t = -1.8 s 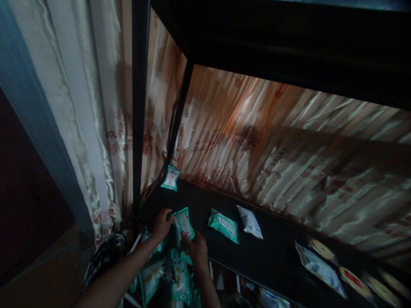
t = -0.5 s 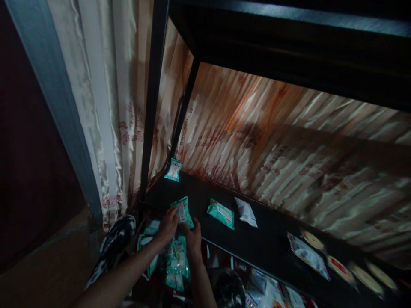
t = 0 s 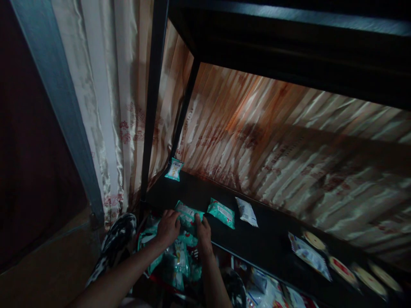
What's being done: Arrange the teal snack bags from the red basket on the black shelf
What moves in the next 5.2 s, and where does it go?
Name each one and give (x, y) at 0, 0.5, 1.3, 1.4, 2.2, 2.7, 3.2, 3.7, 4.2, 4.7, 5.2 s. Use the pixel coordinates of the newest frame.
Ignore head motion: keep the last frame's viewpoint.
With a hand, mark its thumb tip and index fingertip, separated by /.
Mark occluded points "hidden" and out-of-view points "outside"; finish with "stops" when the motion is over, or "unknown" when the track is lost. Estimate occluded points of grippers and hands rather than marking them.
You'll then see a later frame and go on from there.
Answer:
teal snack bag: (189, 216) (188, 215) (185, 215) (185, 215) (185, 215) (188, 210) (185, 207) (185, 207) (184, 201) (187, 194) (182, 190)
left hand: (176, 221)/(182, 214) (177, 225)/(182, 218) (176, 225)/(179, 216) (176, 227)/(179, 216) (176, 223)/(179, 213) (179, 217)/(178, 207) (179, 211)/(178, 210) (181, 207)/(181, 208) (181, 200)/(178, 202) (182, 192)/(181, 195) (179, 188)/(178, 193)
right hand: (197, 214)/(196, 215) (199, 211)/(197, 212) (197, 209)/(196, 208) (197, 209)/(196, 208) (196, 208)/(194, 208) (203, 200)/(192, 204) (192, 207)/(183, 207) (192, 205)/(185, 209) (189, 199)/(183, 204) (190, 192)/(186, 198) (186, 187)/(181, 193)

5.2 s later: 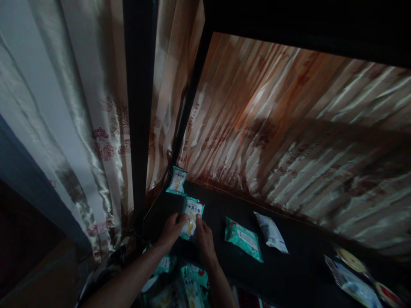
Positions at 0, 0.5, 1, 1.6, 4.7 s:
teal snack bag: (191, 217) (187, 213) (183, 208) (181, 201) (178, 190)
left hand: (186, 215)/(185, 218) (183, 210)/(180, 210) (179, 205)/(177, 206) (174, 200)/(173, 200) (172, 202)/(172, 189)
right hand: (197, 216)/(190, 221) (194, 213)/(187, 215) (185, 212)/(183, 211) (182, 206)/(179, 206) (179, 199)/(182, 192)

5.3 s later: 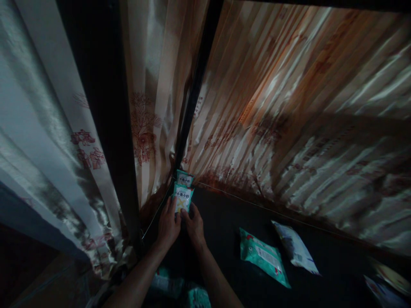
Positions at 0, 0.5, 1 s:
teal snack bag: (182, 199) (182, 204) (179, 210)
left hand: (177, 213)/(176, 197) (176, 219)/(176, 202) (188, 291)/(200, 270)
right hand: (184, 209)/(188, 201) (194, 221)/(198, 214) outside/(208, 300)

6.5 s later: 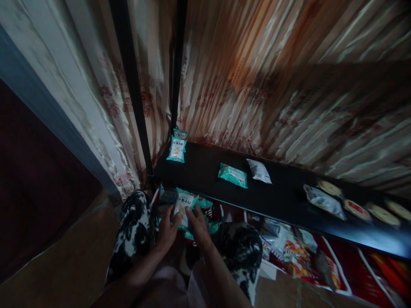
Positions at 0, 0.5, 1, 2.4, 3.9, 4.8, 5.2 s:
left hand: (178, 214)/(174, 206) (179, 214)/(176, 206) (178, 213)/(179, 204) (184, 211)/(179, 201) (177, 209)/(177, 205) (174, 205)/(177, 203) (173, 206)/(174, 204)

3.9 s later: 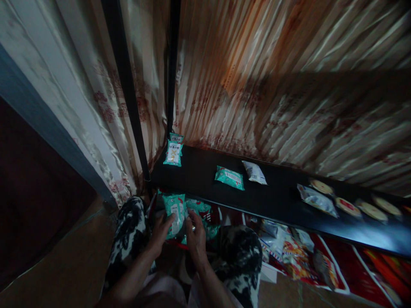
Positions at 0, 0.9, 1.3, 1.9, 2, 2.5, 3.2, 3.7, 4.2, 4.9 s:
teal snack bag: (175, 213) (177, 212) (174, 212) (173, 208) (173, 208) (177, 208) (180, 207) (179, 204) (178, 203) (180, 196)
left hand: (174, 214)/(174, 210) (172, 210)/(174, 207) (171, 211)/(171, 209) (173, 212)/(169, 207) (173, 212)/(168, 207) (168, 214)/(170, 207) (170, 219)/(176, 208) (171, 216)/(171, 205) (168, 211)/(166, 203) (171, 201)/(168, 195)
right hand: (188, 218)/(187, 211) (185, 219)/(185, 213) (185, 220)/(184, 209) (180, 220)/(181, 209) (180, 219)/(181, 208) (180, 220)/(181, 209) (175, 223)/(182, 212) (177, 217)/(185, 207) (179, 215)/(186, 207) (181, 206)/(185, 200)

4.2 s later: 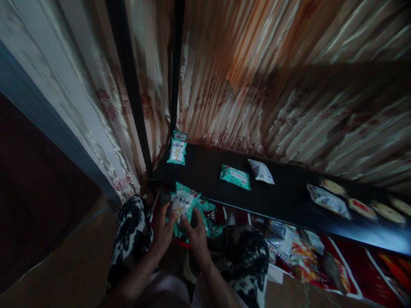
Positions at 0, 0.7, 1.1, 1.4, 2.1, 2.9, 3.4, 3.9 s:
teal snack bag: (183, 204) (185, 196) (185, 188) (185, 179) (183, 165) (179, 159) stops
left hand: (173, 212)/(171, 204) (176, 202)/(173, 195) (178, 192)/(176, 187) (178, 184)/(175, 178) (176, 170)/(173, 163) (174, 165)/(172, 159) stops
right hand: (185, 216)/(191, 208) (186, 207)/(190, 201) (187, 197)/(190, 191) (186, 188)/(189, 182) (185, 172)/(189, 167) (183, 166)/(184, 161) (181, 165)/(185, 160) unknown

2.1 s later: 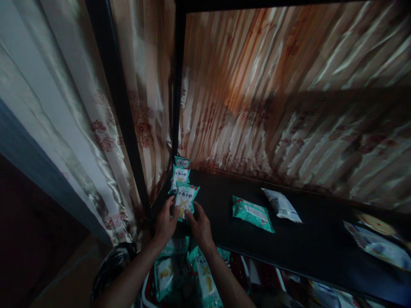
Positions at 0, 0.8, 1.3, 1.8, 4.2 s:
teal snack bag: (185, 199) (180, 190) (180, 190) (180, 188) (174, 184)
left hand: (177, 207)/(174, 197) (175, 199)/(173, 191) (175, 199)/(171, 189) (177, 198)/(171, 187) (175, 188)/(167, 179)
right hand: (188, 210)/(192, 201) (185, 200)/(187, 193) (182, 199)/(188, 192) unknown

